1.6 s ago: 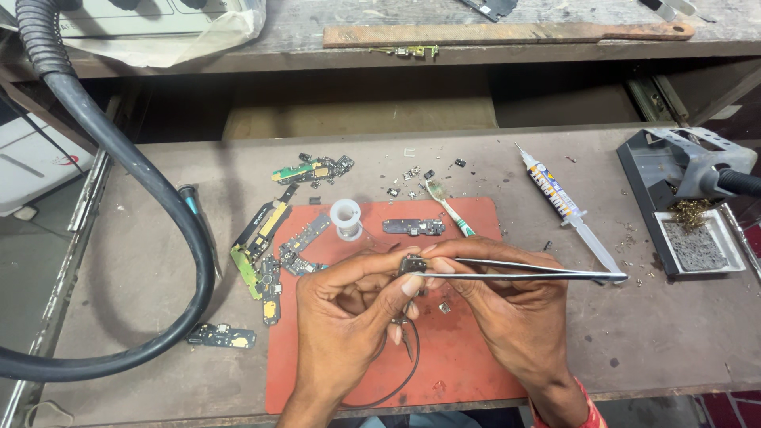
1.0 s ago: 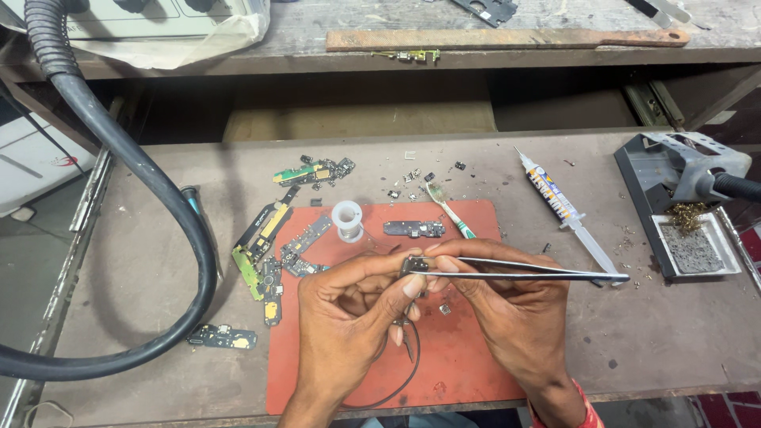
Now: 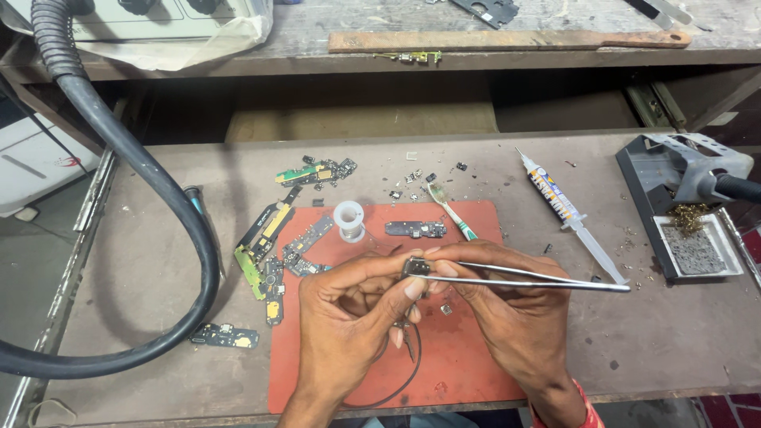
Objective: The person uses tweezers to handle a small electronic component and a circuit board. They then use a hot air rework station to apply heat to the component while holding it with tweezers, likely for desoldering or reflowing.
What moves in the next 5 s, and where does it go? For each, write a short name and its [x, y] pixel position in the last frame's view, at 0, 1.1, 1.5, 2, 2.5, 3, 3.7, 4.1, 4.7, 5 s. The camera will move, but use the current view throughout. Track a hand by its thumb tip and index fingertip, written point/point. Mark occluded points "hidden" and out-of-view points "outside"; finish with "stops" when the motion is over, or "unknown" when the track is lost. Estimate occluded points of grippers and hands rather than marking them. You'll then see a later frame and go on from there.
metal tweezers with black grip: [523, 278] [565, 236] [540, 213] [511, 210] [474, 204] [429, 228] [418, 245] [419, 221] [518, 92] [510, 70]
small black circuit board: [417, 267] [413, 253] [419, 250] [425, 246] [406, 197] [387, 116] [408, 102] [408, 112] [405, 96] [425, 79]
left hand: [414, 285]/[420, 255] [415, 283]/[412, 237] [416, 283]/[413, 235] [418, 280]/[414, 234] [390, 235]/[390, 194] [363, 148]/[365, 120] [373, 110]/[381, 100] [372, 119]/[379, 108] [363, 91]/[370, 69] [390, 74]/[393, 55]
right hand: [443, 270]/[434, 251] [491, 227]/[477, 228] [464, 233]/[461, 207] [450, 246]/[448, 207] [454, 243]/[445, 212] [450, 249]/[457, 258] [443, 257]/[440, 243] [446, 241]/[444, 231] [481, 119]/[475, 123] [461, 81]/[453, 102]

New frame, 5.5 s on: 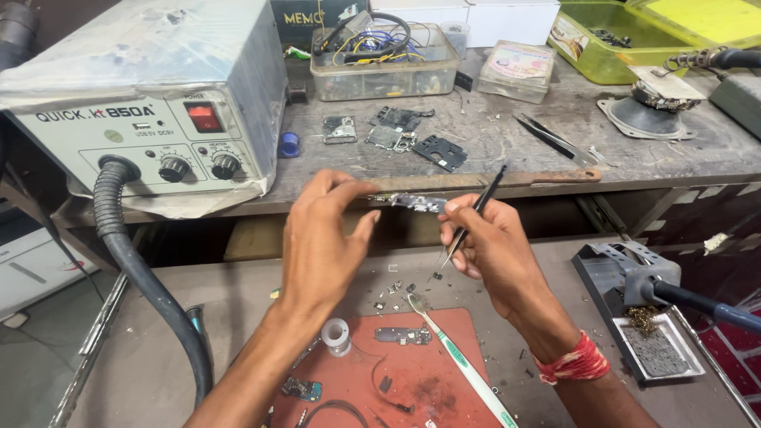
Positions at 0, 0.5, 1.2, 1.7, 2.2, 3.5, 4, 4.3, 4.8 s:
metal tweezers with black grip: [472, 218] [483, 207] [487, 213] [480, 217] [480, 217] [475, 218] [472, 220] [467, 222] [473, 221]
small black circuit board: [419, 203] [428, 201] [434, 203] [430, 204] [429, 202] stops
left hand: [372, 215]/[371, 187] [375, 208]/[377, 198] [369, 211]/[371, 197] stops
right hand: [452, 207]/[445, 220] [462, 200]/[456, 214] [468, 206]/[460, 218] [461, 207]/[454, 220] [464, 204]/[452, 217] [459, 202]/[449, 215] [453, 202]/[444, 211] [449, 204]/[439, 212] [454, 203]/[447, 211]

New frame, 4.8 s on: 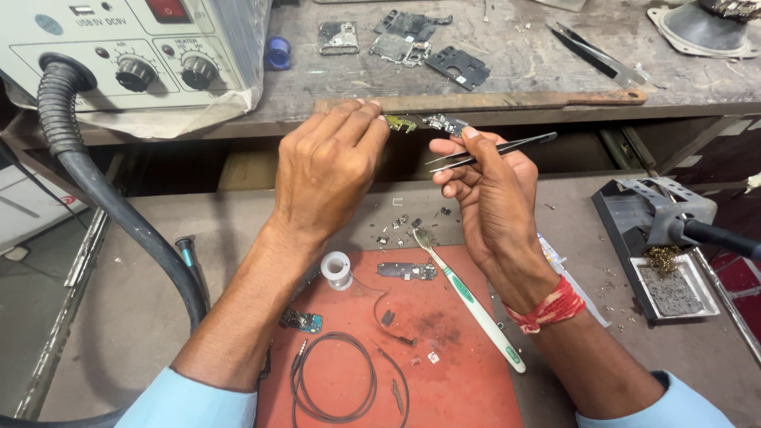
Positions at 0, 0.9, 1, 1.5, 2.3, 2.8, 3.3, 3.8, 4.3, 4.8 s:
metal tweezers with black grip: [492, 152] [495, 147] [496, 145] [495, 146] [496, 144] [494, 145] [493, 145] [477, 138] [474, 138] [482, 141]
small black circuit board: [445, 124] [446, 121] [447, 120] [446, 121] [447, 119] [446, 121] [441, 122] [421, 123] stops
small yellow-green circuit board: [398, 124] [392, 128] [388, 131] [380, 134] [382, 134] [365, 125] [348, 122] [344, 132] [351, 137] [353, 135]
left hand: [375, 132]/[376, 122] [364, 136]/[370, 125] [360, 139]/[367, 126] [354, 144]/[361, 130] [360, 139]/[363, 127] [340, 131]/[339, 107] [318, 123]/[319, 111] [316, 132]/[322, 119] [324, 138]/[336, 114] [324, 144]/[337, 122]
right hand: [472, 129]/[462, 140] [475, 124]/[463, 137] [475, 123]/[463, 136] [474, 124]/[463, 138] [478, 122]/[463, 135] [475, 124]/[454, 137] [471, 126]/[452, 141] [452, 121]/[436, 138] [448, 117]/[439, 135] [459, 122]/[448, 139]

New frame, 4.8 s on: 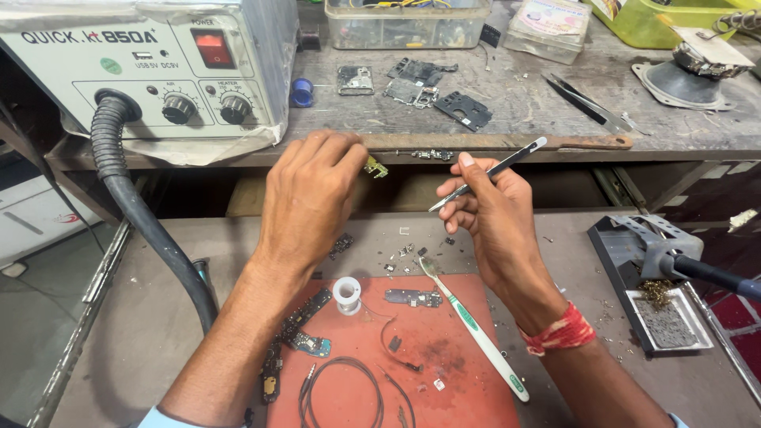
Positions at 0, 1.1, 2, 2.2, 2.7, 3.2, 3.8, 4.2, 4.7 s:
metal tweezers with black grip: [487, 175] [458, 206] [439, 225] [443, 221] [440, 227] [441, 229] [439, 234] [445, 237] [416, 226]
small yellow-green circuit board: [373, 166] [398, 205] [381, 239] [385, 246] [384, 267] [403, 289] [395, 293] stops
left hand: [346, 173]/[359, 154] [384, 219]/[386, 188] [365, 248]/[377, 229] [356, 252]/[370, 235] [352, 260]/[370, 251] [376, 278]/[392, 276] [383, 260]/[392, 255] [346, 193]/[321, 206] [181, 152]/[174, 139]
right hand: [467, 157]/[456, 172] [423, 212]/[416, 217] [404, 236]/[402, 245] [409, 231]/[406, 240] [440, 207]/[422, 243] [439, 208]/[421, 241] [434, 213]/[418, 243] [444, 215]/[418, 251] [399, 211]/[387, 238]

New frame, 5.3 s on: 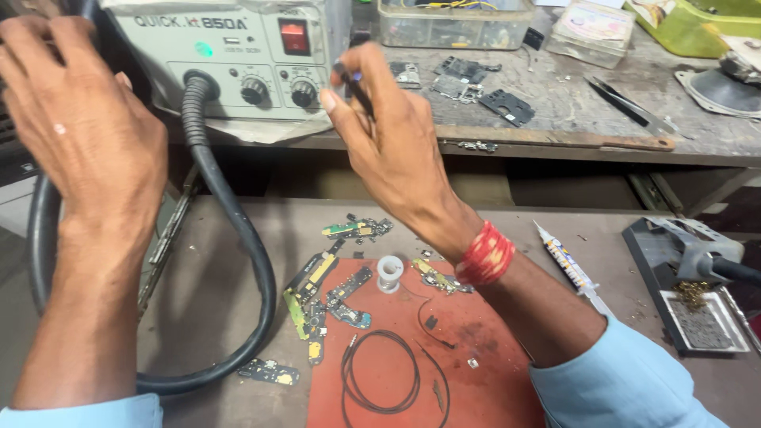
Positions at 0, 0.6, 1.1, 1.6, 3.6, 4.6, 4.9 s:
metal tweezers with black grip: [359, 95] [327, 57] [331, 54] [338, 46] [338, 63] [389, 147] [401, 135]
black hot air gun handpiece with hose: [74, 18] [84, 31] [93, 41] [103, 41] hidden [343, 87] [370, 90]
left hand: [114, 102]/[86, 57] [109, 72]/[80, 18] [117, 60]/[87, 9] [110, 57]/[99, 16] unknown
right hand: [329, 95]/[341, 73] [297, 62]/outside [305, 58]/[315, 13] [303, 39]/[328, 29] [309, 49]/[327, 40] [391, 41]/[359, 60] [412, 45]/[373, 52]

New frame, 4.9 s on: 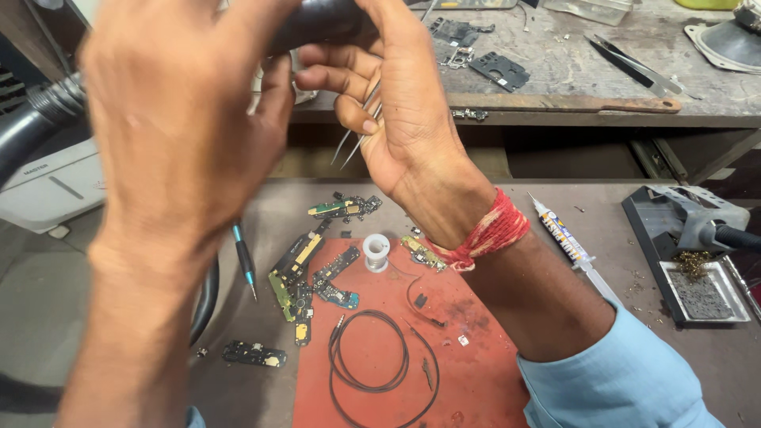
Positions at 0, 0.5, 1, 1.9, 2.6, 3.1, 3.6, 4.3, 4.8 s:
metal tweezers with black grip: [372, 95] [394, 96] [429, 98] [506, 135] [593, 123] [583, 117] [577, 116] [559, 134] [560, 134]
black hot air gun handpiece with hose: [303, 21] [288, 22] [327, 28] [305, 18] outside outside [366, 0] outside outside
left hand: [251, 85]/[266, 25] [289, 120]/[306, 122] [332, 35]/[342, 30] [304, 2]/[316, 12] outside outside outside outside outside
right hand: outside outside/[338, 18] outside/[367, 25] [497, 38]/[413, 103] [655, 48]/[545, 98] [640, 63]/[556, 116] [567, 99]/[556, 101] [541, 123]/[549, 116] [543, 124]/[549, 119]

